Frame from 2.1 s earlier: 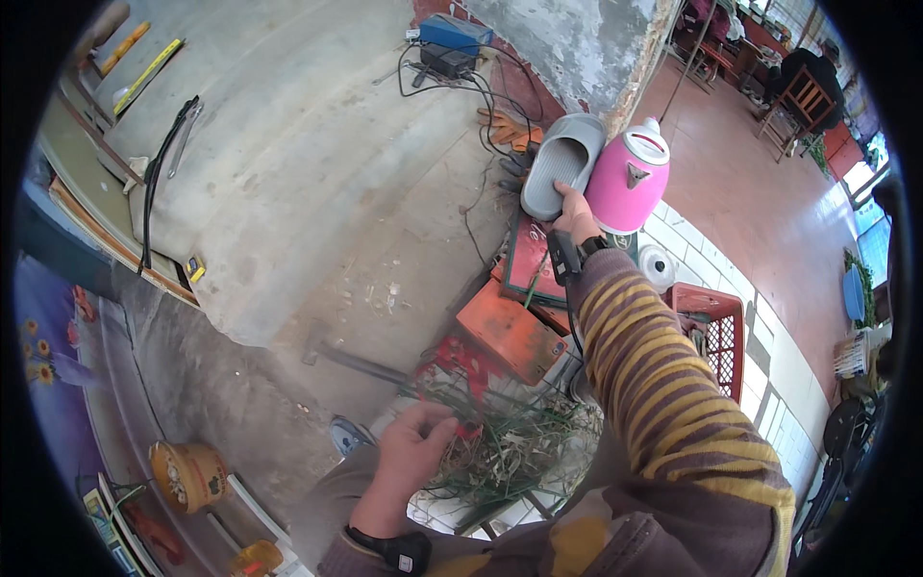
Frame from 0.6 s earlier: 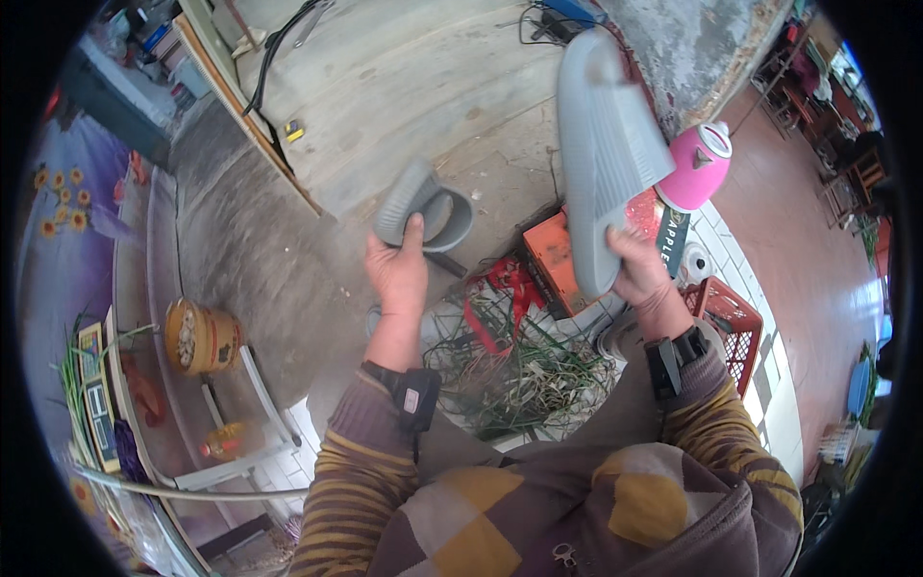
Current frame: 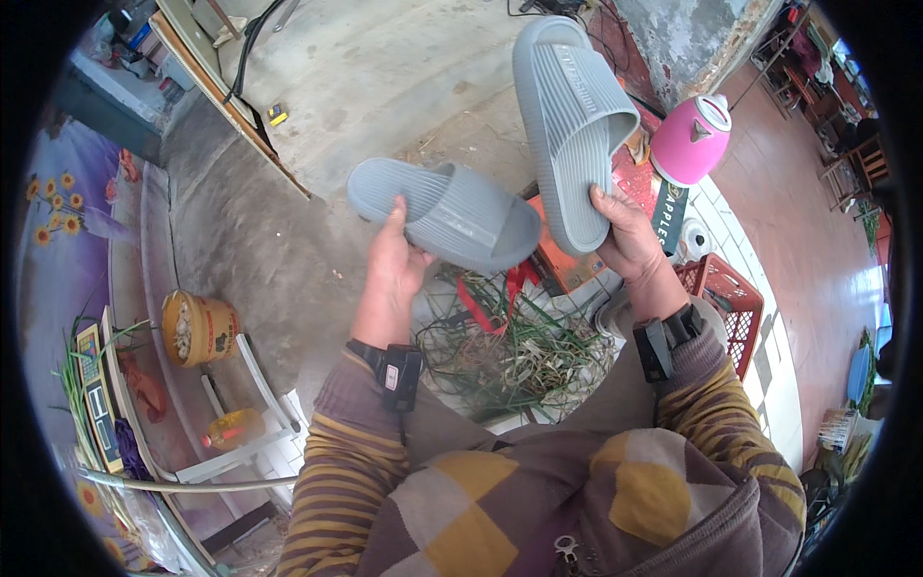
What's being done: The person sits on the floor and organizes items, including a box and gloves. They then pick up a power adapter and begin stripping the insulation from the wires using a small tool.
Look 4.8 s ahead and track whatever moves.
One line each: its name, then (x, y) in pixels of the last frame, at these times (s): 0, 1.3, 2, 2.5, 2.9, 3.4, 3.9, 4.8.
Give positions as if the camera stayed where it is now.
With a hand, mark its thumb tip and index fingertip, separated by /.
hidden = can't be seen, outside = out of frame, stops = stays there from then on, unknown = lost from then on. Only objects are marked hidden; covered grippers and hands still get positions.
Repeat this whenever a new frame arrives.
grey slide slipper: (573, 133) (508, 161) (567, 265) (562, 295) (554, 304) (433, 132) (302, 80) (306, 79)
grey slide slipper: (444, 213) (510, 304) (540, 383) (534, 387) (529, 377) (451, 233) (321, 127) (321, 127)
yellow tape measure: (277, 114) (277, 114) (277, 114) (277, 114) (277, 114) (277, 114) (277, 114) (264, 129)
left hand: (401, 197)/(419, 201) (502, 241)/(483, 231) (548, 323)/(542, 305) (507, 292)/(527, 308) (502, 311)/(532, 315) (426, 197)/(445, 201) (297, 119)/(292, 144) (273, 139)/(256, 137)
right hand: (595, 188)/(574, 176) (530, 242)/(541, 209) (594, 211)/(595, 166) (583, 255)/(581, 214) (576, 275)/(590, 241) (556, 239)/(551, 229) (540, 250)/(538, 239) (545, 249)/(545, 241)

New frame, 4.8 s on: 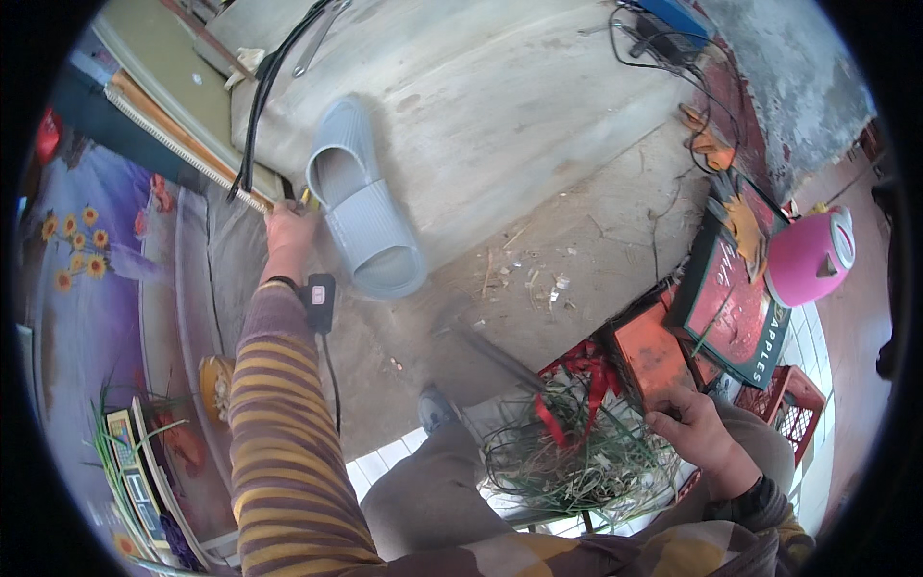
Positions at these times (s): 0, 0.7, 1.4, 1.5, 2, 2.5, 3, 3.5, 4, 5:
yellow tape measure: (300, 199) (315, 270) (754, 488) (805, 464) (742, 501) (743, 469) hidden hidden hidden hidden
orange work glove with black fingertips: (741, 224) (741, 224) (741, 224) (741, 224) (741, 224) (741, 224) (741, 224) (727, 209) (673, 277) (752, 252)
left hand: (313, 212)/(292, 206) (312, 283)/(310, 291) (649, 499)/(667, 473) (637, 493)/(643, 468) (569, 487)/(562, 477) (575, 492)/(568, 484) (637, 472)/(633, 455) (595, 443)/(590, 424) (601, 428)/(597, 409) (608, 428)/(604, 411)
right hand: (650, 420)/(651, 404) (637, 444)/(638, 423) (743, 469)/(712, 469) (799, 448)/(779, 435) (731, 492)/(726, 498) (744, 464)/(743, 466) (781, 350)/(780, 340) (732, 248)/(736, 233) (688, 309)/(684, 298) (605, 242)/(609, 216)

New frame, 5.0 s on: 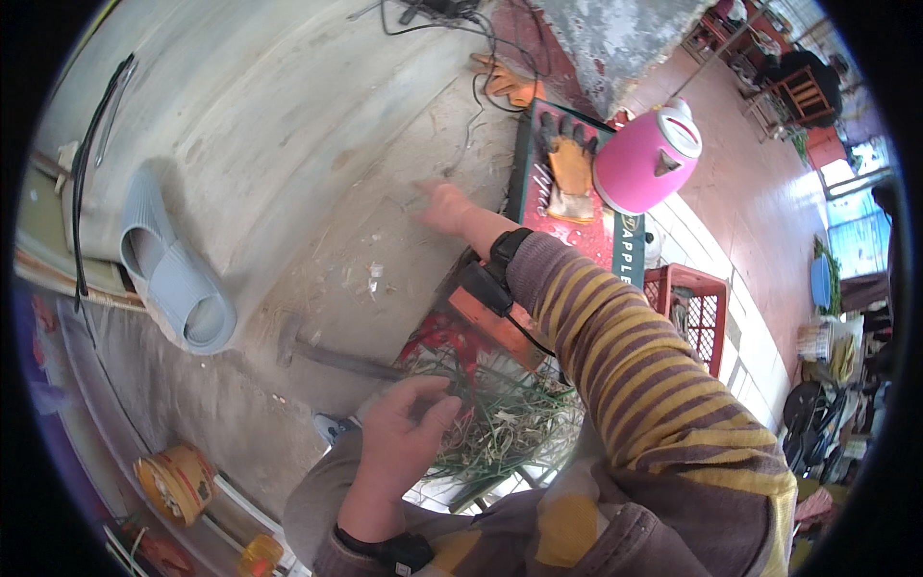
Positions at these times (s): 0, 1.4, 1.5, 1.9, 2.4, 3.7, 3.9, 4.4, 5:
pink electric kettle: (646, 159) (641, 189) (645, 196) (619, 142) (324, 56) (306, 57) stops
orange work glove with black fingertips: (570, 167) (570, 167) (570, 167) (570, 167) hidden (575, 171) (537, 221) (487, 307) (487, 307)
left hand: (452, 404)/(445, 388) (486, 387)/(476, 373) (488, 385)/(478, 371) (487, 383)/(473, 367) (480, 382)/(466, 366) (483, 400)/(473, 386) (492, 408)/(481, 393) (524, 419)/(513, 405) (522, 419)/(511, 405)
right hand: (413, 216)/(412, 188) (696, 186)/(689, 151) (695, 205)/(686, 183) (692, 140)/(676, 118) (344, 46)/(371, 36) (552, 215)/(547, 205) (507, 260)/(499, 245) (620, 246)/(625, 250) (608, 245)/(598, 256)

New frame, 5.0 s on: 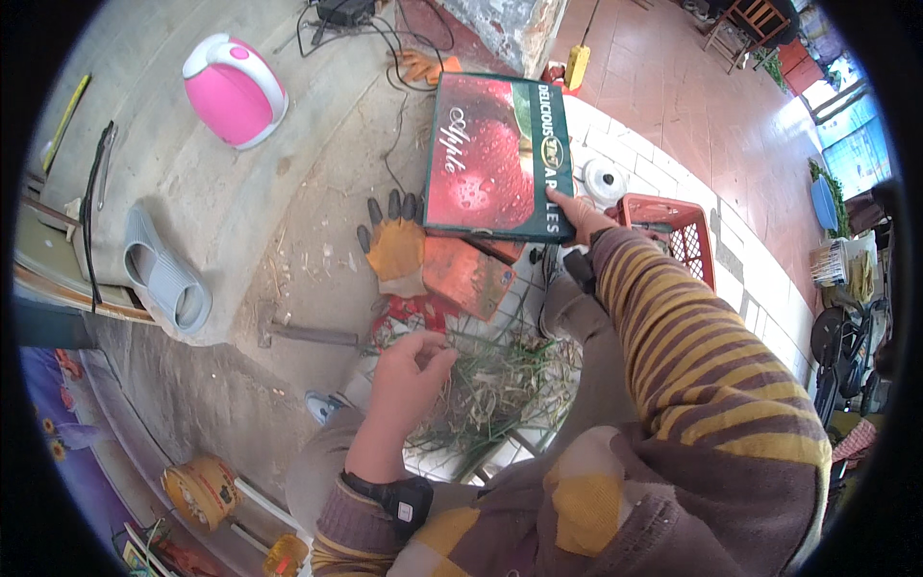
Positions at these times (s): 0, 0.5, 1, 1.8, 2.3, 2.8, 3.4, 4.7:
red and green apple box: (499, 156) (483, 146) (482, 211) (454, 245) (452, 247) (454, 251) (464, 253) (475, 228)
left hand: (450, 355)/(442, 343) (459, 347)/(445, 335) (462, 328)/(447, 315) (428, 346)/(426, 345) (377, 317)/(373, 312) (396, 318)/(357, 299) (415, 320)/(372, 304) (448, 292)/(441, 269)
right hand: (546, 187)/(545, 202) (539, 179)/(536, 181) (547, 235)/(544, 233) (492, 276)/(499, 287) (499, 276)/(509, 281) (506, 268)/(517, 278) (495, 258)/(504, 271) (494, 245)/(499, 247)

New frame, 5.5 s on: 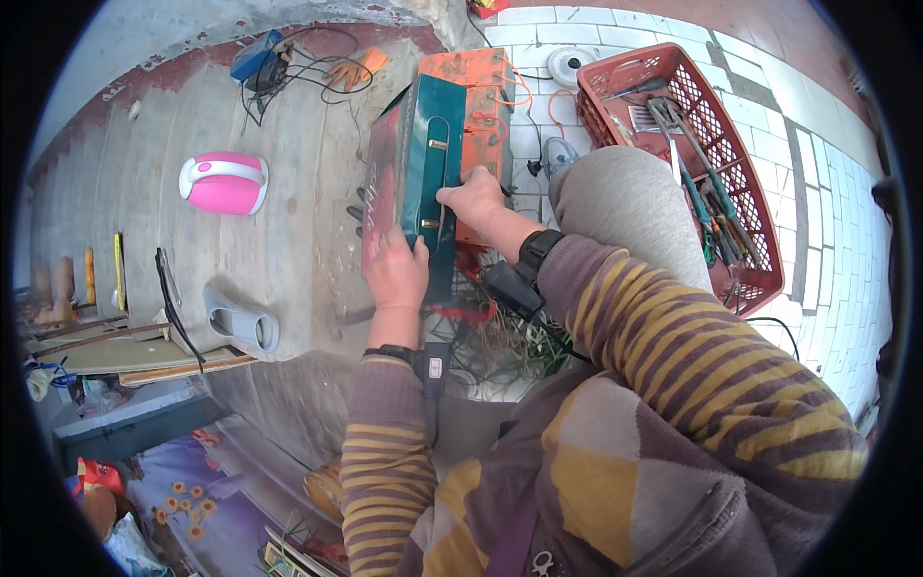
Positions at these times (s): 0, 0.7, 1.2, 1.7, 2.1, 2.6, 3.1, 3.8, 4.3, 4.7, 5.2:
red and green apple box: (415, 185) (433, 176) (409, 208) (389, 218) (385, 223) (379, 223) (381, 219) (383, 230) (379, 226) (388, 216) (425, 215)
clear snack bag with white and orange label: hidden hidden hidden (428, 186) (441, 174) (430, 151) (438, 125) (444, 174) (444, 174) (444, 174) hidden
left hand: (417, 239)/(395, 203) (443, 237)/(416, 228) (395, 290)/(341, 272) (300, 284)/(290, 276) (270, 291)/(277, 290) (269, 289)/(279, 282) (276, 290)/(284, 281) (273, 285)/(283, 278) (279, 286)/(291, 281) (318, 291)/(327, 286) (374, 303)/(368, 293)
right hand: (441, 196)/(467, 184) (456, 185)/(470, 186) (359, 191)/(360, 195) (450, 157)/(456, 142) (486, 178)/(461, 160) (451, 126)/(457, 123) (441, 86)/(446, 91) (470, 242)/(460, 224) (481, 253)/(478, 247) (479, 337)/(473, 316) (509, 307)/(514, 286)

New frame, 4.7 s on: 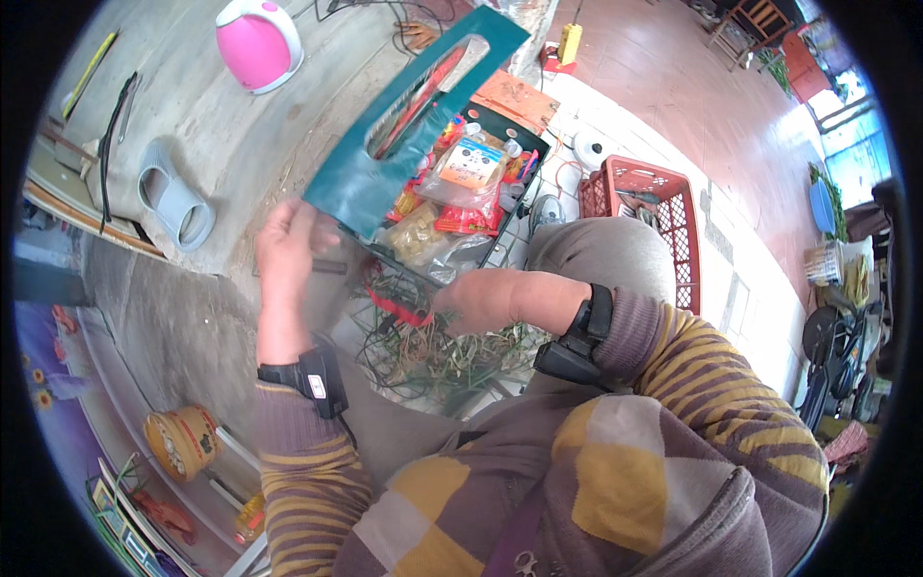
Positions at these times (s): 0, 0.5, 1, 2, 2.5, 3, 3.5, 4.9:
orange work glove with black fingertips: (364, 163) (364, 163) (364, 163) (364, 163) (364, 163) (377, 171) (390, 178) (396, 176)
red and green apple box: (433, 173) (447, 195) (446, 194) (434, 258) (418, 252) (343, 228) (330, 247) (332, 251)
left hand: (310, 205)/(319, 205) (356, 252)/(347, 239) (337, 243)/(328, 235) (387, 304)/(395, 301) (381, 316)/(383, 307) (336, 324)/(349, 314) (324, 335)/(345, 321) (319, 348)/(336, 337)
right hand: (455, 334)/(449, 311) (473, 319)/(480, 303) (474, 234)/(471, 244) (482, 281)/(469, 285) (480, 278)/(463, 281) (406, 260)/(405, 262) (405, 214)/(418, 219) (392, 185)/(398, 185)

